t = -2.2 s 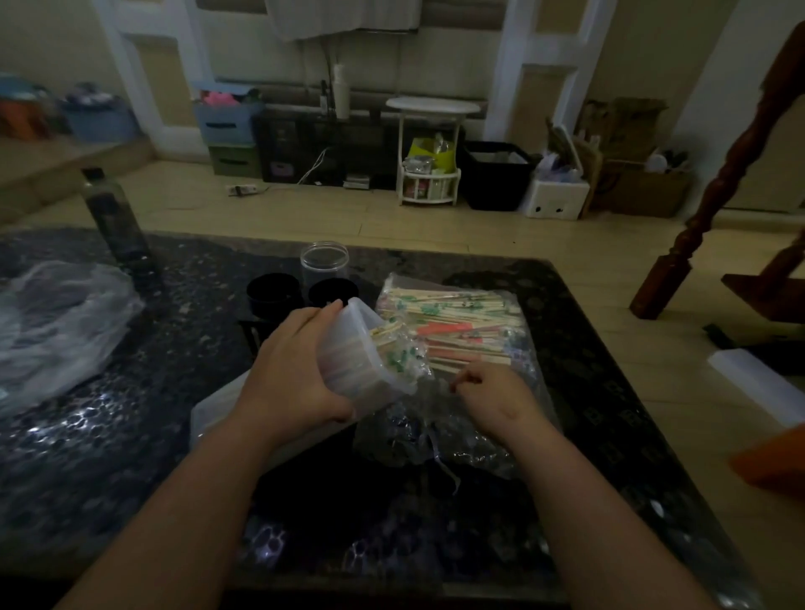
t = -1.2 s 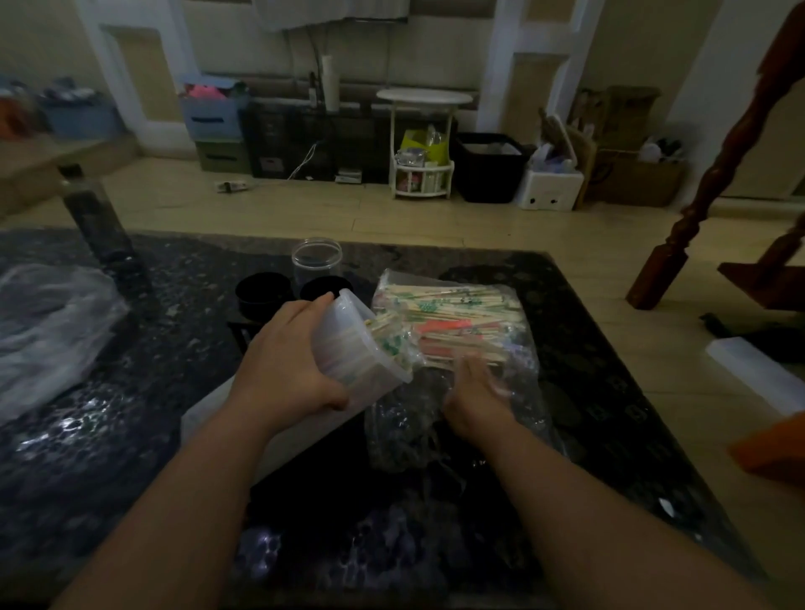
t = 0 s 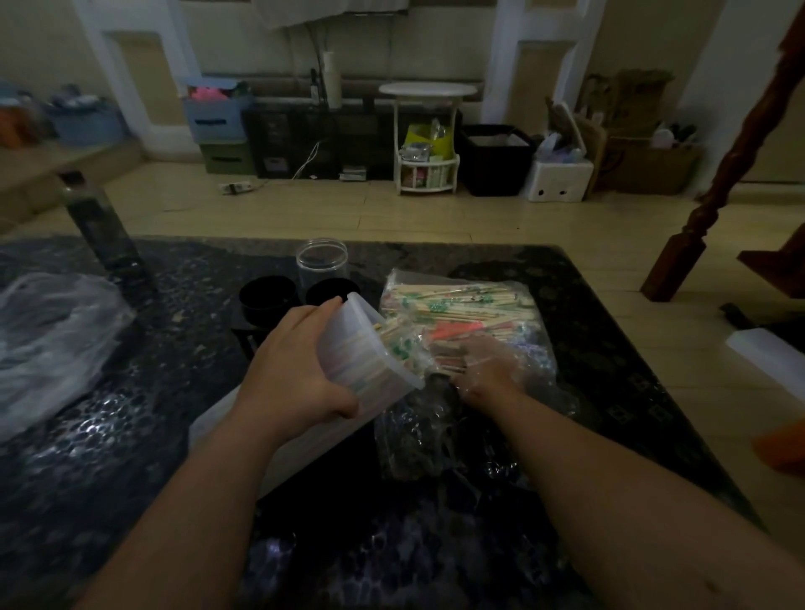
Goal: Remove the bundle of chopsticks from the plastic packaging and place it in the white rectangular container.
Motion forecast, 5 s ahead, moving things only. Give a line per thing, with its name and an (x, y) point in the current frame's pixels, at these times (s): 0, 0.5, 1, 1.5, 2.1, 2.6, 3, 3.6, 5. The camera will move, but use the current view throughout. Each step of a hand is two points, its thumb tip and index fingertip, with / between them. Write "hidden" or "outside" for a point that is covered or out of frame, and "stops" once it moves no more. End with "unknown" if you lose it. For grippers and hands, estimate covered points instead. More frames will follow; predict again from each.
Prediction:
white translucent rectangular container: (322, 390) (323, 391) (324, 390) (323, 392) (321, 396) (329, 407) (332, 406) (336, 410) (329, 383)
clear plastic bag of chopsticks: (463, 352) (463, 352) (463, 352) (467, 359) (485, 379) (485, 379) (485, 379) (485, 379) (476, 367)
bunch of bare wooden chopsticks: hidden hidden (466, 384) (477, 407) (534, 446) (526, 366) (562, 322) (481, 344) hidden
left hand: (357, 406)/(340, 292) (356, 406)/(340, 293) (359, 406)/(341, 293) (358, 410)/(342, 294) (351, 423)/(330, 297) (370, 444)/(351, 307) (370, 441)/(355, 309) (373, 453)/(365, 316) (363, 408)/(331, 285)

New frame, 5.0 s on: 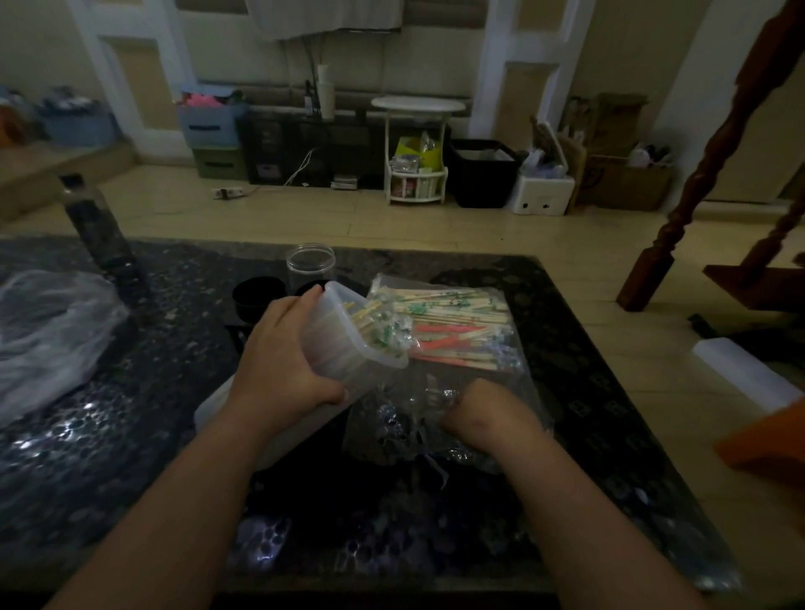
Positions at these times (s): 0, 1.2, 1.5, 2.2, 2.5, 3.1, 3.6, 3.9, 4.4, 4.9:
white translucent rectangular container: (314, 371) (313, 343) (306, 341) (313, 345) (308, 364) (310, 367) (311, 368) (310, 368) (305, 372) (317, 382)
clear plastic bag of chopsticks: (447, 360) (436, 345) (433, 340) (434, 343) (437, 352) (444, 358) (441, 359) (448, 358) stops
bunch of red-wrapped chopsticks: hidden hidden hidden hidden hidden hidden (461, 415) (467, 411) (491, 397) (472, 353)
left hand: (344, 394)/(318, 284) (351, 357)/(309, 262) (345, 354)/(302, 262) (349, 365)/(310, 267) (346, 389)/(319, 283) (351, 391)/(324, 285) (351, 394)/(325, 285) (349, 399)/(324, 288) (346, 400)/(319, 287) (356, 418)/(345, 303)
right hand: (436, 411)/(460, 423) (412, 333)/(438, 307) (399, 335)/(427, 309) (404, 383)/(430, 375) (416, 408)/(435, 377) (428, 405)/(424, 387) (438, 457)/(440, 428) (433, 432)/(427, 401) (438, 388)/(456, 389) (458, 318)/(468, 339)

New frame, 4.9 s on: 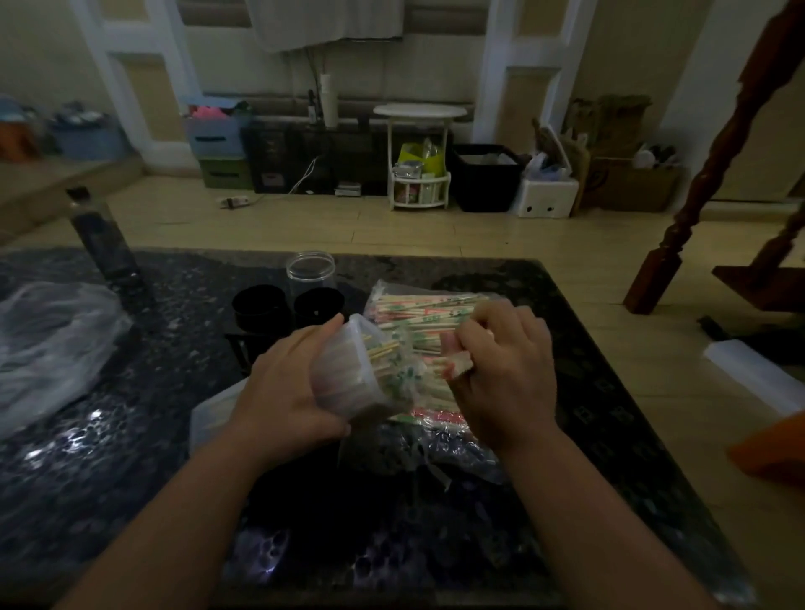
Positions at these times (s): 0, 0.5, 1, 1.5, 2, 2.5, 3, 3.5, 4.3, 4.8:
bunch of red-wrapped chopsticks: (468, 361) (530, 317) (445, 345) (397, 352) (363, 370) hidden hidden hidden hidden hidden
right hand: (453, 326)/(464, 347) (523, 278)/(487, 309) (415, 332)/(414, 339) (452, 322)/(450, 316) (390, 354)/(374, 356) (458, 410)/(431, 424) (438, 447)/(447, 413) (450, 435)/(463, 413) (456, 431)/(452, 422) (457, 431)/(449, 424)

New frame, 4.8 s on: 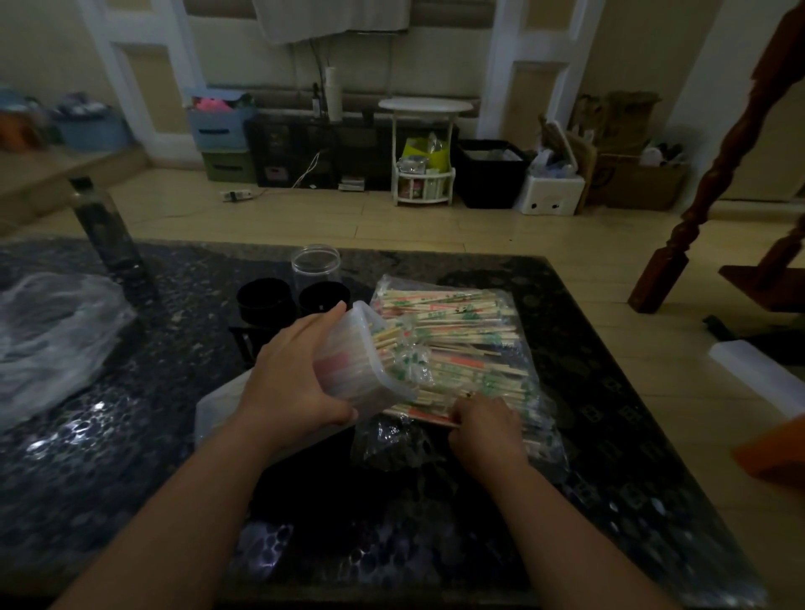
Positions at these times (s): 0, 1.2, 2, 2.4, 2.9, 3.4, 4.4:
bunch of red-and-green-wrapped chopsticks: (468, 421) (492, 387) (527, 321) (481, 327) (451, 333) (413, 342) (375, 355)
right hand: (463, 428)/(454, 421) (453, 390)/(471, 392) (510, 288)/(479, 308) (466, 305)/(461, 320) (449, 322)/(468, 315) (473, 303)/(481, 301) (429, 331)/(397, 328)

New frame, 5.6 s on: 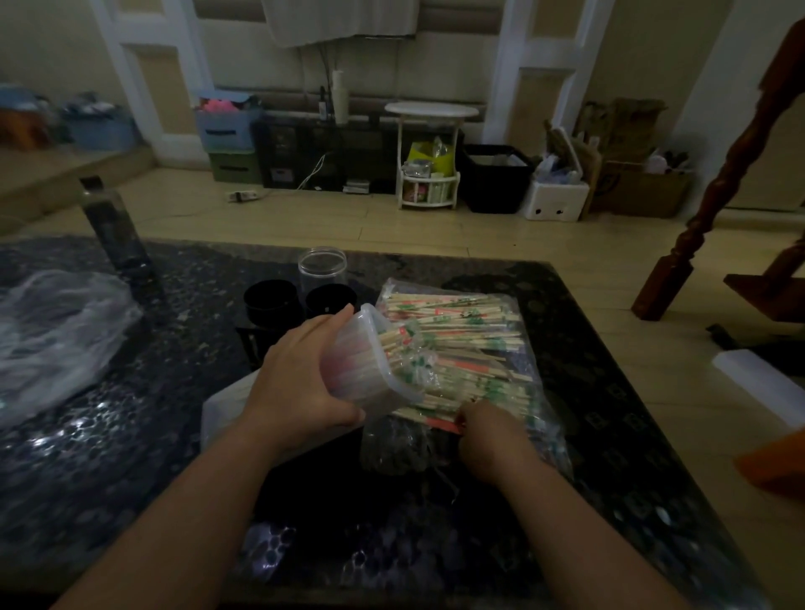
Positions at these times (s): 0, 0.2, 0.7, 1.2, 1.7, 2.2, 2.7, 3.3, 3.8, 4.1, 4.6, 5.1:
bunch of mixed wrapped chopsticks: (465, 429) (466, 430) (468, 434) (471, 437) (478, 430) (504, 432) (507, 385) (451, 339) (480, 313) (513, 308) (508, 312) (459, 334)
left hand: (365, 417)/(352, 304) (365, 416)/(353, 304) (365, 417)/(354, 307) (365, 417)/(356, 307) (366, 416)/(354, 305) (366, 416)/(355, 304) (356, 403)/(319, 286) (362, 417)/(335, 292) (361, 417)/(342, 294) (365, 419)/(345, 296) stops
right hand: (464, 439)/(461, 426) (459, 437)/(458, 425) (462, 437)/(464, 425) (448, 441)/(449, 431) (453, 428)/(444, 424) (439, 411)/(439, 400) (450, 379)/(471, 382) (439, 343)/(443, 333) (458, 306)/(454, 297) (504, 298)/(494, 292) (507, 294)/(499, 300) (492, 303)/(484, 314)

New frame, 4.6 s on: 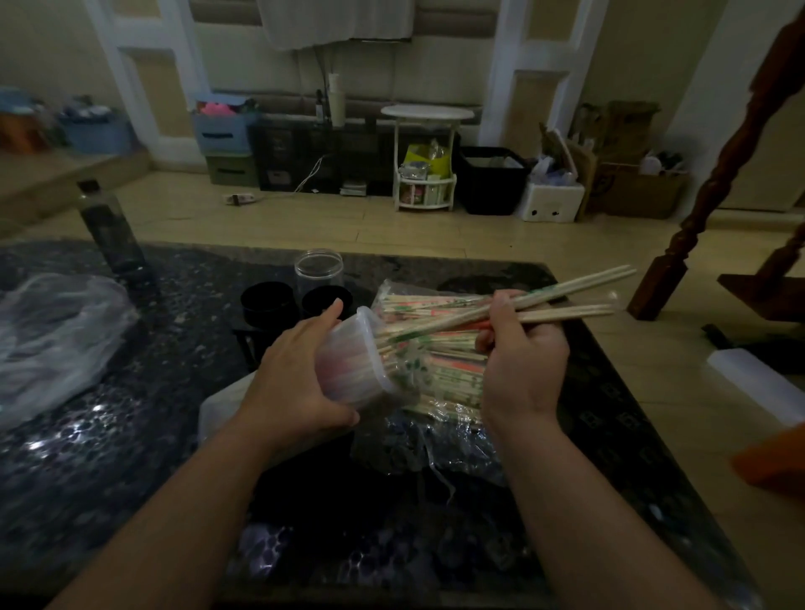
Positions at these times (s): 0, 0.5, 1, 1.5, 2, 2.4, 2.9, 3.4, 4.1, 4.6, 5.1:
bunch of mixed wrapped chopsticks: (501, 312) (453, 334) (428, 331) (395, 340) (373, 355) hidden hidden hidden hidden hidden hidden
bunch of green-wrapped chopsticks: hidden hidden hidden hidden hidden hidden hidden (464, 415) (464, 428) (489, 436) (519, 420)
right hand: (500, 295)/(491, 300) (485, 304)/(477, 314) (493, 306)/(482, 295) (435, 326)/(433, 294) (421, 338)/(388, 325) (461, 368)/(448, 364) (445, 446)/(428, 444) (459, 429)/(447, 411) (452, 433)/(450, 430) (445, 427)/(443, 412) (453, 417)/(470, 417)

